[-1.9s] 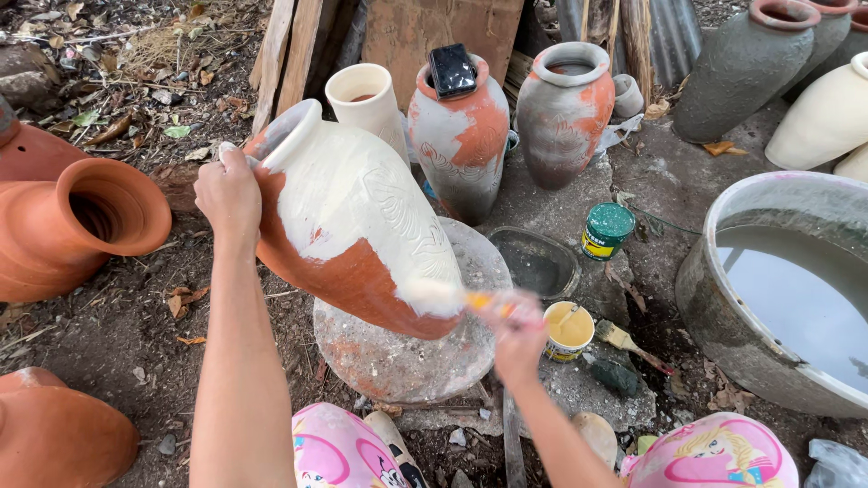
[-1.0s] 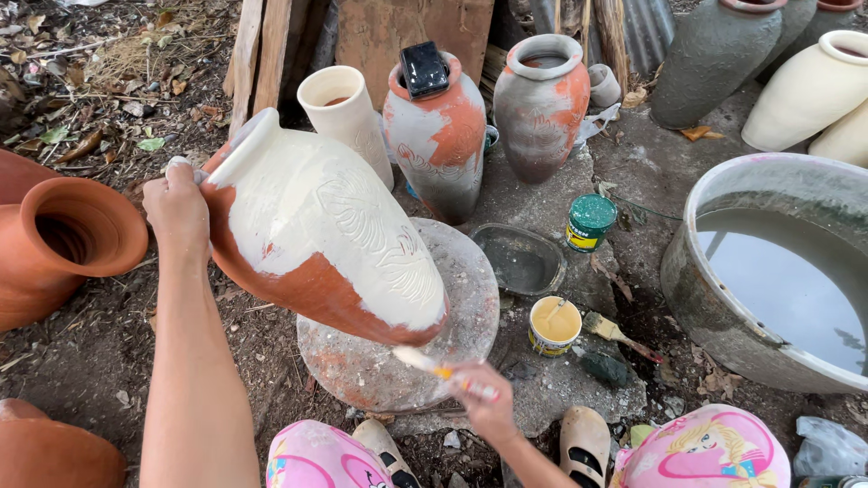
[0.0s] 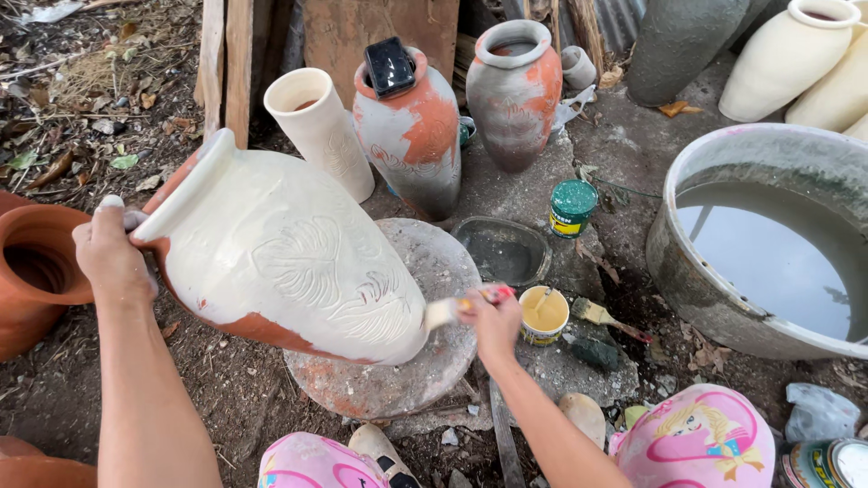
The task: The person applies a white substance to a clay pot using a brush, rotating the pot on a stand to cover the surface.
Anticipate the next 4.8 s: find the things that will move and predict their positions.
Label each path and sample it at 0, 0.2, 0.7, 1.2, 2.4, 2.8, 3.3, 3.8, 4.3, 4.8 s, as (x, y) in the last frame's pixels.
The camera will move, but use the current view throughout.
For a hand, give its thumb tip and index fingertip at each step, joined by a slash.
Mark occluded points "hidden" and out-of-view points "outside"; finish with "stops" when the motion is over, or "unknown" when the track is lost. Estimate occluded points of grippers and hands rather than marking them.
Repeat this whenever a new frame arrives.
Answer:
terracotta pot with carved leaf pattern and cream paint: (282, 258) (283, 254) (287, 250) (292, 257) (295, 258) (295, 259) (289, 262) (294, 268) (303, 273) (286, 271)
paintbrush with yellow and red handle: (465, 306) (443, 272) (412, 243) (410, 319) (453, 319) (438, 355) (415, 331) (402, 266) (419, 207) (447, 313)
left hand: (109, 201)/(121, 213) (114, 200)/(134, 212) (115, 204)/(151, 216) (139, 189)/(174, 208) (146, 175)/(173, 194) (135, 187)/(163, 204) (121, 194)/(151, 214) (128, 193)/(160, 206) (143, 192)/(178, 214) (117, 201)/(151, 224)
right hand: (471, 288)/(475, 288) (462, 279)/(466, 278) (437, 251)/(444, 251) (425, 341)/(422, 341) (455, 343)/(458, 335) (450, 366)/(452, 355) (425, 355)/(431, 345) (420, 303)/(429, 286) (432, 238)/(440, 222) (457, 319)/(465, 316)

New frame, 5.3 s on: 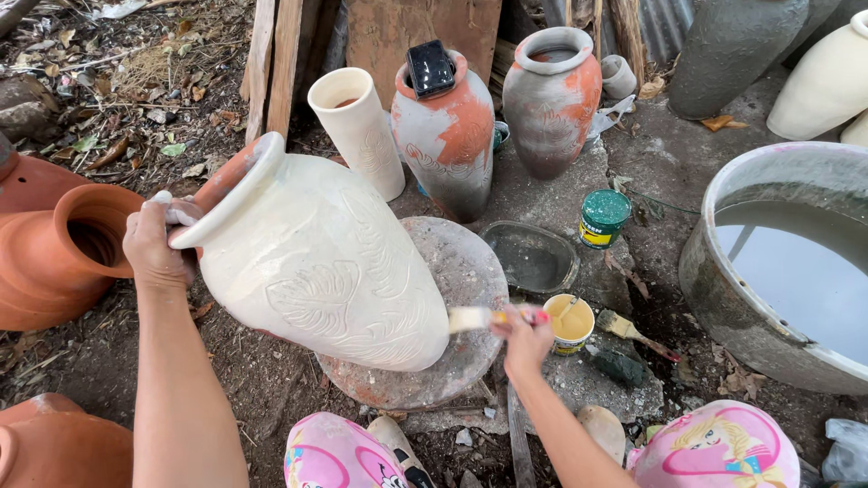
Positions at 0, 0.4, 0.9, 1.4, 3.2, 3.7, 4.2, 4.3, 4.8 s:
terracotta pot with carved leaf pattern and cream paint: (319, 258) (316, 255) (315, 249) (305, 258) (331, 249) (333, 242) (339, 251) (339, 251) (331, 246)
paintbrush with yellow and red handle: (496, 319) (487, 335) (481, 326) (486, 321) (435, 252) (312, 348) (285, 343) (269, 376) (313, 375)
left hand: (161, 202)/(185, 223) (159, 201)/(185, 215) (159, 192)/(173, 209) (138, 212)/(159, 222) (202, 174)/(245, 200) (210, 172)/(249, 200) (217, 184)/(253, 210) (217, 182)/(252, 209) (205, 180)/(243, 210)
right hand: (505, 305)/(514, 307) (503, 319)/(507, 320) (501, 315)/(503, 313) (503, 306)/(508, 307) (456, 254)/(458, 241) (339, 333)/(342, 319) (302, 337)/(294, 333) (298, 352)/(288, 358) (339, 372)/(331, 365)

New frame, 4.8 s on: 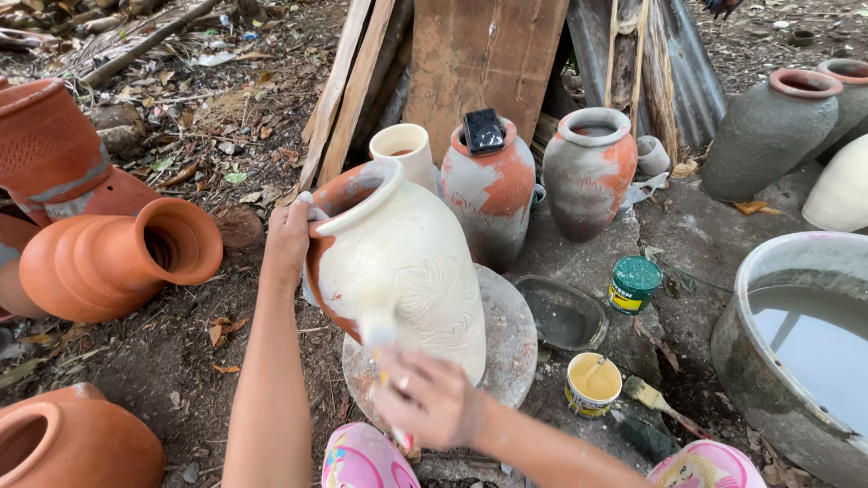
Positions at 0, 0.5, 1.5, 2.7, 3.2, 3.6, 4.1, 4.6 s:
terracotta pot with carved leaf pattern and cream paint: (396, 268) (390, 281) (392, 274) (404, 285) (456, 269) (446, 251) (436, 251) (439, 256)
paintbrush with yellow and red handle: (387, 373) (454, 362) (363, 386) (509, 373) (621, 339) (613, 370) (639, 372) (652, 372)
left hand: (304, 200)/(328, 228) (288, 209)/(311, 235) (306, 222)/(329, 239) (337, 262)/(350, 276) (465, 231)/(457, 212) (430, 169)/(416, 174) (421, 171)/(405, 172) (423, 172)/(410, 171)
right hand: (408, 374)/(403, 366) (463, 378)/(461, 380) (371, 382)/(374, 371) (532, 383)/(543, 391) (623, 320)/(632, 324) (613, 376)/(612, 375) (652, 355)/(661, 367) (664, 355)/(674, 367)

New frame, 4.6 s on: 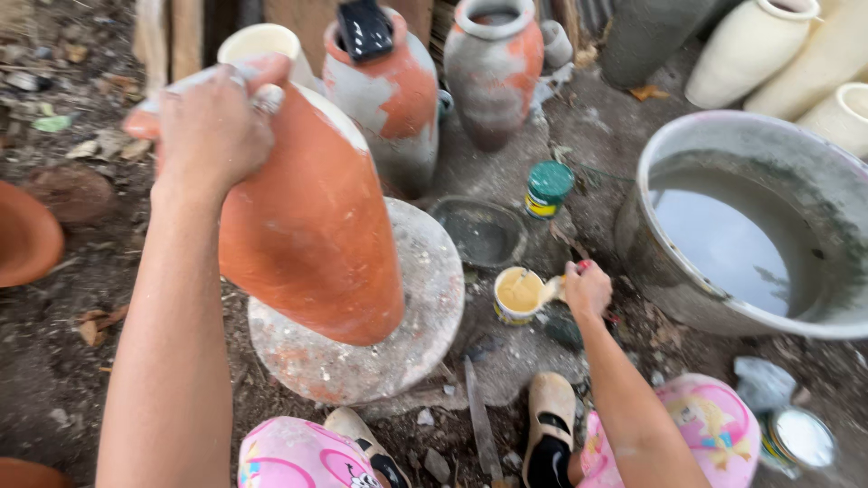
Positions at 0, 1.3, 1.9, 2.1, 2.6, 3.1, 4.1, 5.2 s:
terracotta pot with carved leaf pattern and cream paint: (309, 210) (273, 231) (271, 251) (273, 255) (272, 255) (265, 246) (247, 243) (237, 262)
paintbrush with yellow and red handle: (562, 282) (221, 338) (202, 278) (336, 113) (336, 182) (357, 208) (400, 231) (402, 254)
left hand: (257, 100)/(239, 99) (189, 111)/(234, 102) (143, 106)/(186, 131) (133, 100)/(191, 142) (141, 101)/(192, 152) (132, 96)/(179, 141) (78, 130)/(123, 158) (21, 181)/(94, 198)
right hand: (571, 264)/(581, 273) (247, 341)/(237, 337) (250, 278)/(235, 280) (356, 108)/(361, 105) (350, 176)/(361, 175) (375, 222)/(384, 222) (401, 222)/(416, 217) (397, 246)/(412, 238)

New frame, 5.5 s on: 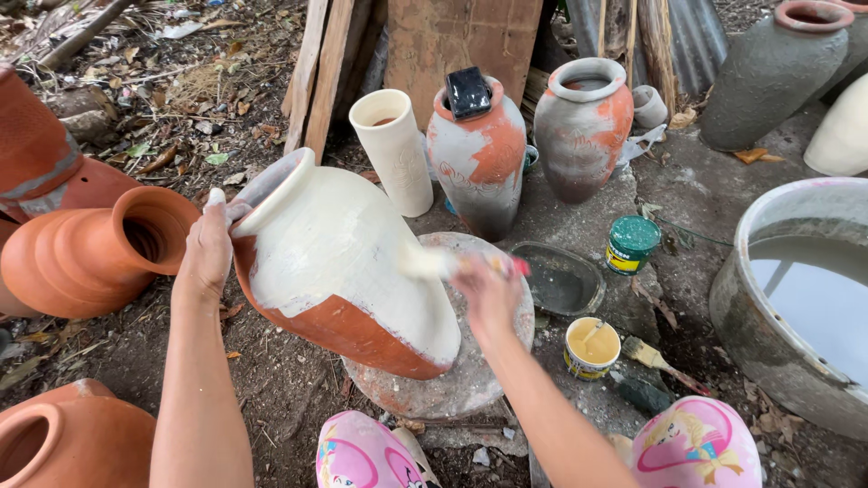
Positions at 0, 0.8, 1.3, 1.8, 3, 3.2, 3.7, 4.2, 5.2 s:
terracotta pot with carved leaf pattern and cream paint: (346, 267) (339, 276) (342, 279) (344, 279) (359, 259) (354, 249) (417, 232) (429, 212) (390, 242)
paintbrush with yellow and red handle: (464, 267) (459, 242) (431, 252) (345, 320) (480, 268) (504, 314) (606, 324) (602, 334) (663, 361)
left hand: (214, 193)/(250, 209) (215, 197)/(249, 214) (213, 203)/(249, 218) (218, 204)/(254, 220) (275, 172)/(279, 192) (296, 171)/(297, 187) (402, 257)/(396, 228) (405, 166)/(401, 163) (344, 164)/(343, 150)
right hand: (479, 260)/(486, 258) (459, 241)/(471, 238) (439, 252)/(442, 246) (360, 318)/(351, 304) (489, 275)/(501, 271) (517, 306)/(528, 301) (607, 315)/(616, 315) (607, 324)/(611, 326) (701, 352)/(677, 353)

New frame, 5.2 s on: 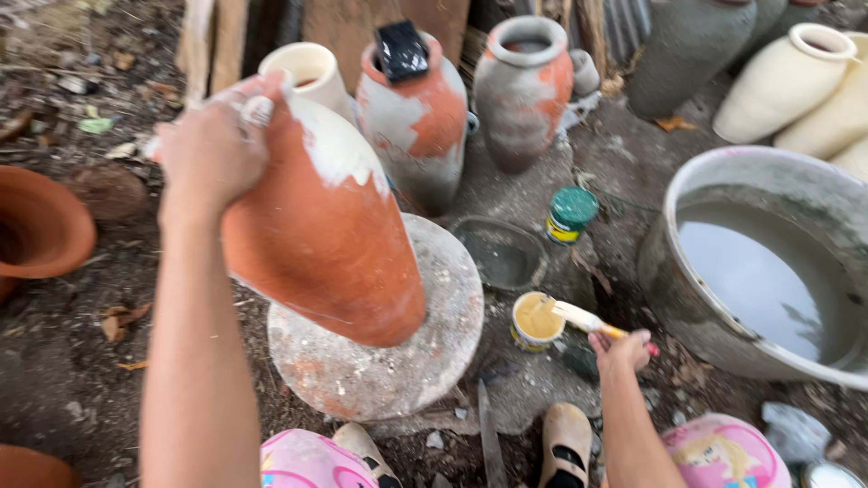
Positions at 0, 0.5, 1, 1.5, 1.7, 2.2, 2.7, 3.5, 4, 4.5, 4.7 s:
terracotta pot with carved leaf pattern and cream paint: (323, 217) (330, 219) (317, 218) (323, 224) (313, 227) (305, 228) (303, 231) (297, 229) (296, 229) (297, 224) (304, 228)
paintbrush with yellow and red handle: (604, 329) (465, 282) (449, 214) (443, 186) (461, 323) (449, 277) (442, 231) (460, 300) (458, 339) (463, 320) (461, 286)
left hand: (256, 117)/(254, 97) (289, 91)/(275, 100) (280, 96)/(265, 86) (267, 113)/(260, 102) (251, 116)/(247, 101) (237, 117)/(244, 114) (237, 120)/(245, 115) (216, 129)/(221, 132) (209, 124)/(214, 127) (194, 132)/(191, 127) (192, 135)/(191, 142)
right hand: (639, 320)/(617, 321) (490, 277)/(492, 278) (474, 221)/(481, 220) (471, 200)/(479, 196) (477, 307)/(482, 303) (471, 274)/(474, 269) (470, 239)/(475, 235) (470, 273)/(475, 267) (473, 317)/(477, 316) (479, 303)/(481, 300) (473, 289)/(475, 291)

